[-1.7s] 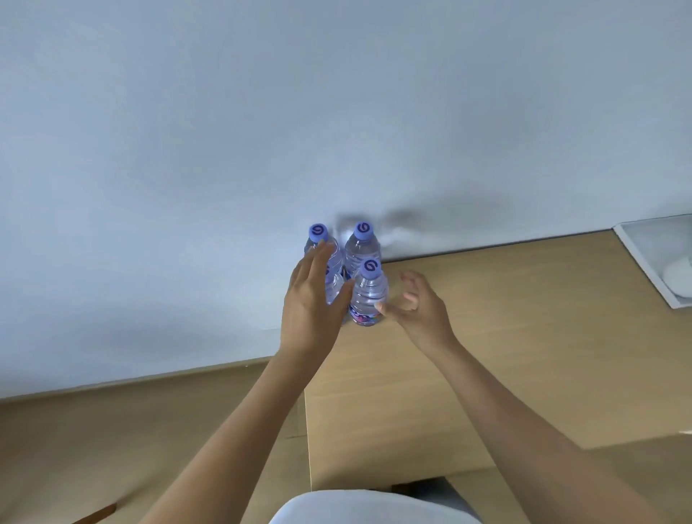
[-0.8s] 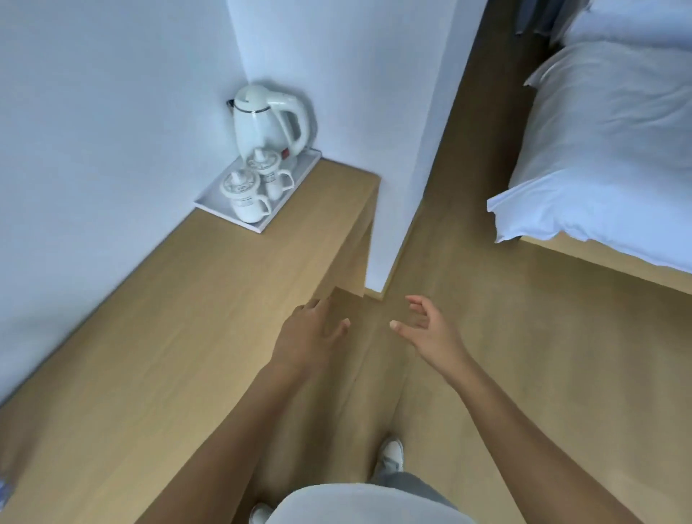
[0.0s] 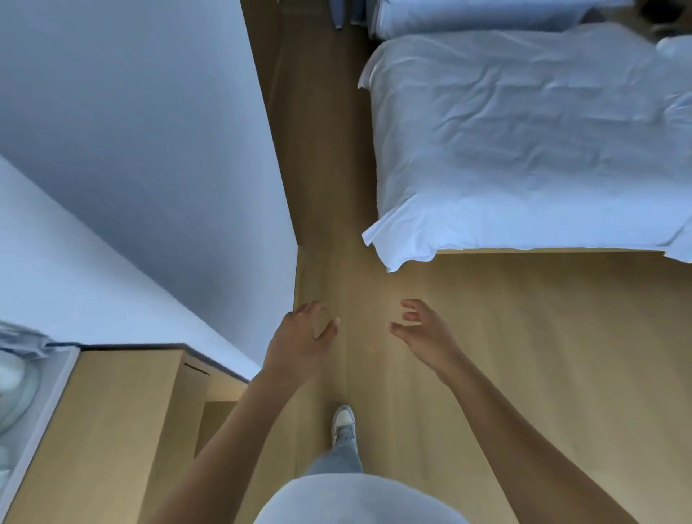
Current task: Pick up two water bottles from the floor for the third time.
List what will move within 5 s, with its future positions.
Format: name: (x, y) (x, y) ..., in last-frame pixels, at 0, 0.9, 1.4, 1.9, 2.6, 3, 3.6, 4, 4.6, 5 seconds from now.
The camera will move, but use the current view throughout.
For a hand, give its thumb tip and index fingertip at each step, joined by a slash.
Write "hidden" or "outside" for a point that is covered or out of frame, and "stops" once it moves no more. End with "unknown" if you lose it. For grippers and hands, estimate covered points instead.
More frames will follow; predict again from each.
left hand: (336, 316)/(328, 303) (351, 86)/(343, 89) (337, 22)/(332, 25) outside outside outside outside outside outside outside
right hand: (388, 321)/(399, 300) (382, 92)/(386, 94) (358, 29)/(362, 33) outside outside outside outside outside outside outside

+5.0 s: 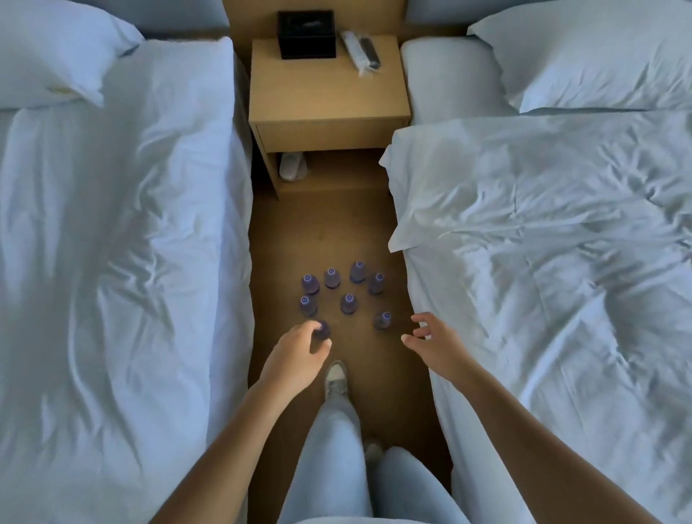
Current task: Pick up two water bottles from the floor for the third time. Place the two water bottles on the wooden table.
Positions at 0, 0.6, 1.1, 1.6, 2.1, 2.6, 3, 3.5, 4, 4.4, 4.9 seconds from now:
small clear water bottle with blue cap: (322, 330) (322, 330) (320, 327) (321, 327) (324, 318) (359, 363) outside outside hidden hidden hidden
small clear water bottle with blue cap: (348, 304) (348, 304) (348, 302) (349, 304) (357, 309) (421, 353) outside outside hidden hidden hidden
left hand: (329, 337)/(320, 319) (323, 318)/(315, 307) (331, 331)/(320, 314) (330, 334)/(324, 319) (342, 327)/(329, 307) (392, 382)/(368, 355) outside outside unknown
right hand: (402, 331)/(411, 314) (368, 305)/(372, 293) (345, 310)/(349, 296) (343, 315)/(348, 300) (350, 322)/(356, 300) (409, 379)/(425, 343) outside outside unknown

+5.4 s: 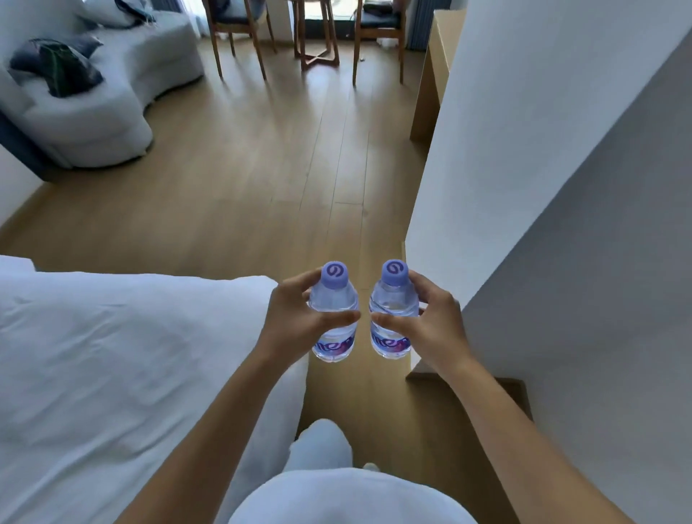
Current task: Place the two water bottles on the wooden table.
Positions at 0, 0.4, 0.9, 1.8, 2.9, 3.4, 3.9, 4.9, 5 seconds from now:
small clear water bottle with blue cap: (334, 312) (342, 158) (366, 68) outside outside outside outside stops
small clear water bottle with blue cap: (394, 310) (377, 157) (395, 62) outside outside outside outside stops
left hand: (360, 307)/(349, 278) (359, 157)/(354, 133) (376, 66)/(375, 53) outside outside outside outside outside (471, 2)/outside
right hand: (371, 310)/(388, 272) (365, 160)/(377, 143) (385, 70)/(396, 56) outside outside outside outside outside/(497, 2) (475, 4)/(491, 8)

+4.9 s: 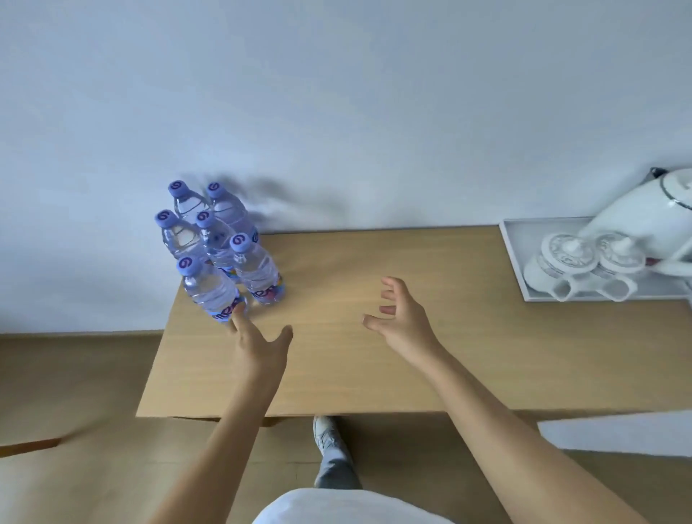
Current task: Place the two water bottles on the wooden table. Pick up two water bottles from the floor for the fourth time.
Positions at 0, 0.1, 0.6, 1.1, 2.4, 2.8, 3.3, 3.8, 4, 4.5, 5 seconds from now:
left hand: (290, 327)/(248, 300) (347, 340)/(310, 309) outside outside outside outside outside unknown
right hand: (361, 315)/(380, 277) (413, 337)/(433, 298) outside outside outside outside unknown

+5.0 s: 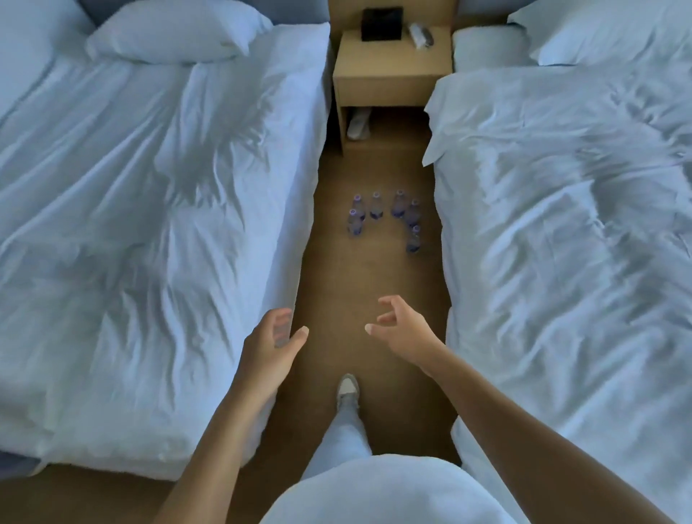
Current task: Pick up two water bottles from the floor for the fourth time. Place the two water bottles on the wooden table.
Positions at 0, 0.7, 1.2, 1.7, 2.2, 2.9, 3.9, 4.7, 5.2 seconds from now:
small clear water bottle with blue cap: (359, 206) (359, 206) (359, 206) (359, 206) (360, 205) (380, 128) (427, 285) outside outside
small clear water bottle with blue cap: (376, 205) (376, 205) (376, 205) (376, 205) (376, 204) (402, 138) (437, 335) outside outside
left hand: (305, 324)/(293, 305) (356, 155)/(349, 148) (362, 130)/(355, 127) (357, 184)/(354, 182) (363, 211)/(362, 200) (386, 130)/(385, 121) (416, 297)/(452, 283) outside outside
right hand: (365, 320)/(379, 296) (400, 175)/(414, 170) (393, 127)/(401, 123) (375, 184)/(381, 179) (372, 209)/(374, 200) (391, 142)/(405, 131) (423, 312)/(461, 337) outside outside

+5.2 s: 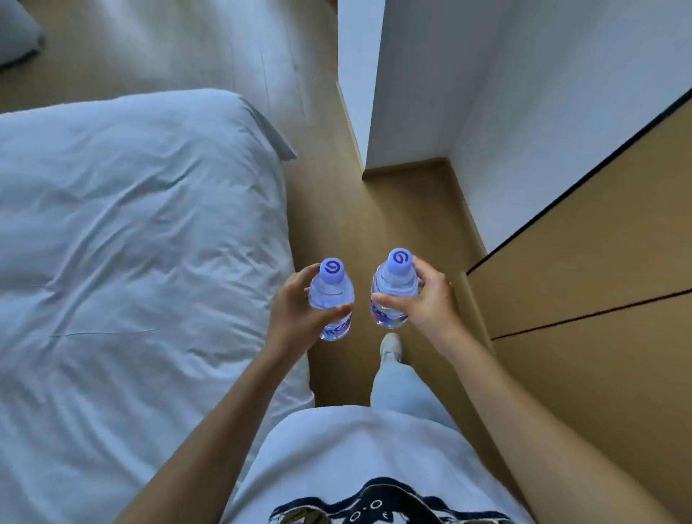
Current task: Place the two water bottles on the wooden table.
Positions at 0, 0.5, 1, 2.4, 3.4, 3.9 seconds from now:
small clear water bottle with blue cap: (332, 299) (312, 102) outside outside outside outside
small clear water bottle with blue cap: (394, 288) (356, 61) outside outside outside outside
left hand: (351, 307)/(335, 271) (328, 100)/(313, 80) outside outside outside outside
right hand: (372, 298)/(389, 271) (341, 98)/(347, 75) outside outside outside outside

